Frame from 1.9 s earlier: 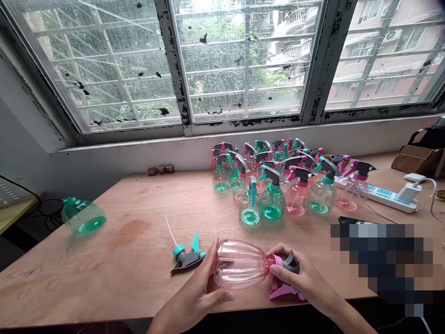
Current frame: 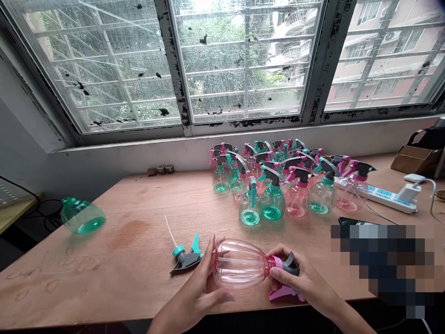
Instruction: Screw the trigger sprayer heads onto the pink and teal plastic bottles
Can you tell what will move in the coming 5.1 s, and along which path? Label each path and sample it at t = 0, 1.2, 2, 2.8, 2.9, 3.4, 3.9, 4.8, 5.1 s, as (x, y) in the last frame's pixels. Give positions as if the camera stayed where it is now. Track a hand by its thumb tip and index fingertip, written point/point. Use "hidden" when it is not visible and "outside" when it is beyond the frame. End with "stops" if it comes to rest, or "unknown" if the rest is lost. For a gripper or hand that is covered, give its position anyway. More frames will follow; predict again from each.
left hand: (231, 293)/(216, 237) (230, 297)/(217, 239) (226, 285)/(217, 237) (227, 299)/(222, 242) (227, 300)/(220, 241) (227, 294)/(215, 237) (227, 289)/(216, 237) stops

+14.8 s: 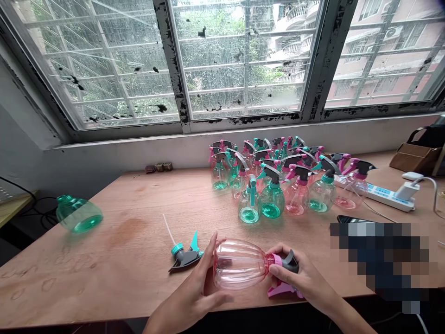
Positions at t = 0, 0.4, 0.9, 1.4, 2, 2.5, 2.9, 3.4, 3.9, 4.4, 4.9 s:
pink plastic bottle: (239, 263) (240, 263) (241, 263) (243, 271) (240, 270) (239, 263) (239, 269) (242, 265) (242, 265) (240, 263) (230, 294)
pink and gray sprayer head: (287, 269) (288, 269) (288, 269) (291, 275) (291, 284) (290, 286) (292, 294) (300, 289) (303, 290) (298, 287) (289, 308)
left hand: (227, 294)/(212, 236) (225, 287)/(214, 237) (224, 287)/(215, 237) (230, 304)/(221, 240) (222, 286)/(217, 241) (221, 287)/(220, 246) (220, 301)/(218, 261) (225, 287)/(220, 247) (226, 288)/(221, 251) (222, 283)/(219, 253) (231, 324)/(227, 264)
right hand: (268, 267)/(268, 264) (269, 265)/(268, 263) (269, 266)/(268, 263) (273, 263)/(272, 268) (272, 274)/(273, 278) (273, 268)/(273, 277) (272, 267)/(273, 290) (275, 294)/(275, 278) (276, 288)/(276, 286) (276, 293)/(274, 280) (276, 331)/(264, 291)

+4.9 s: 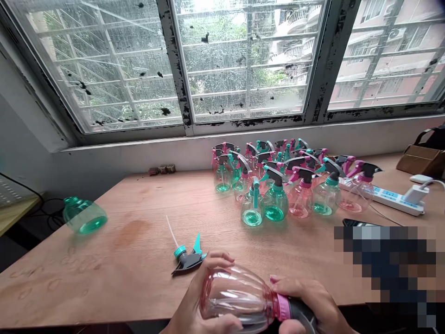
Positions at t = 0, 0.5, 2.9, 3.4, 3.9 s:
pink plastic bottle: (235, 298) (245, 304) (223, 191) stops
pink and gray sprayer head: (296, 313) (303, 303) (225, 168) stops
teal plastic bottle: (86, 215) (86, 215) (110, 228) (211, 262) (229, 257)
teal and gray sprayer head: (188, 260) (188, 260) (186, 264) (281, 252) (325, 247)
left hand: (236, 329)/(230, 267) outside/(240, 278) (126, 212)/(97, 213) (222, 265)/(217, 232) (237, 266)/(230, 234)
right hand: outside/(269, 296) (281, 317)/(277, 297) (171, 294)/(177, 260) (270, 261)/(256, 241) (334, 245)/(324, 243)

